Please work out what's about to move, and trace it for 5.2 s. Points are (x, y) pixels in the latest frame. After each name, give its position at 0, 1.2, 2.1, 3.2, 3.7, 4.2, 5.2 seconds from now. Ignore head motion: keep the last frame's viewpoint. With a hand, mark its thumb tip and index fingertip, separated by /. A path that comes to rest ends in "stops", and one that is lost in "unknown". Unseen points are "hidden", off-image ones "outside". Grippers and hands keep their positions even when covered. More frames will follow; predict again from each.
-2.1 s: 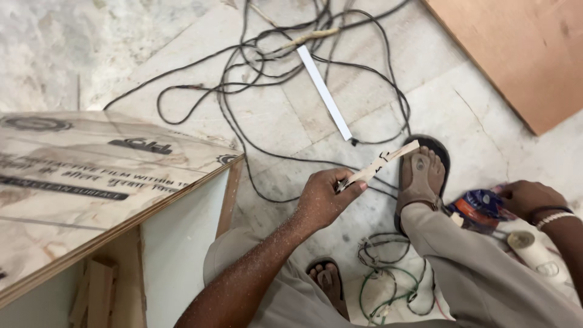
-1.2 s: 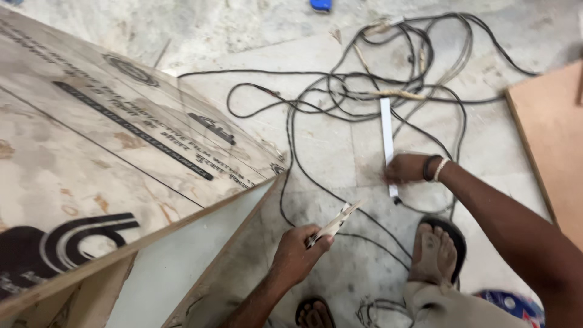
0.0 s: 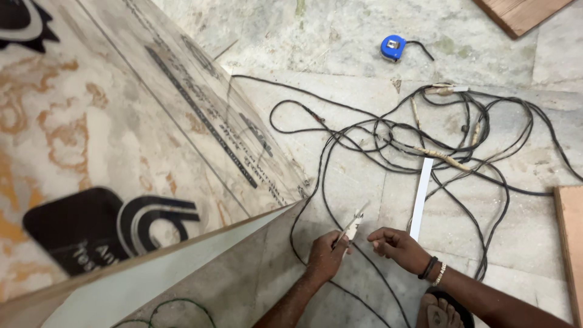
long white laminate strip: (421, 200) (421, 200) (422, 226) hidden hidden hidden (512, 214)
short white laminate strip with printed back: (351, 225) (370, 239) (368, 226) (411, 121) (421, 130) (416, 123) (366, 217)
small laminate scrap with black print: (354, 225) (388, 241) (469, 214) stops
left hand: (347, 238)/(346, 246) (372, 252)/(378, 259) (371, 239)/(376, 246) (400, 143)/(393, 135) (412, 146)/(405, 141) (406, 144)/(399, 135) (361, 236)/(373, 229)
right hand: (374, 241)/(368, 240) (388, 253)/(392, 253) (406, 243)/(431, 251) unknown

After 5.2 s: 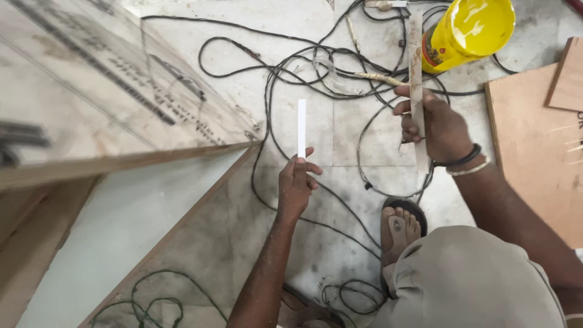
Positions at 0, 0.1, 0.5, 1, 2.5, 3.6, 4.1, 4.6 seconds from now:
long white laminate strip: (417, 91) (414, 102) (378, 118) (362, 139) outside (504, 3) (504, 5) (510, 9)
short white laminate strip with printed back: (302, 141) (300, 145) (310, 162) (303, 157) (311, 158) (311, 155) (315, 155) (308, 139)
left hand: (300, 159)/(311, 152) (298, 163)/(309, 157) (320, 184)/(319, 180) (309, 182)/(307, 182) (299, 176)/(310, 184) (298, 175)/(309, 183) (302, 173)/(312, 182) (296, 157)/(308, 166)
right hand: (426, 97)/(401, 97) (422, 107)/(399, 108) (363, 142)/(363, 135) (361, 182)/(364, 172) outside (442, 21)/(443, 5) (486, 13)/outside (507, 3)/(499, 4)

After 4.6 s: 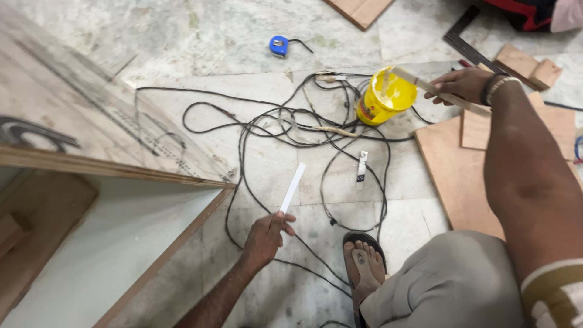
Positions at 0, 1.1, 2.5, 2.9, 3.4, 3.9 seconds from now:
long white laminate strip: (440, 92) (259, 84) (266, 38) (271, 33) (257, 61) (287, 104)
short white laminate strip with printed back: (291, 194) (231, 142) (216, 119) (218, 119) (224, 115) (209, 111)
left hand: (280, 211)/(291, 221) (239, 166)/(234, 135) (223, 161)/(223, 128) (225, 158)/(226, 127) (230, 155)/(234, 128) (220, 149)/(230, 140)
right hand: (436, 88)/(432, 89) (273, 96)/(251, 78) (291, 32)/(268, 38) (300, 29)/(276, 34) (294, 73)/(268, 56) (295, 104)/(271, 98)

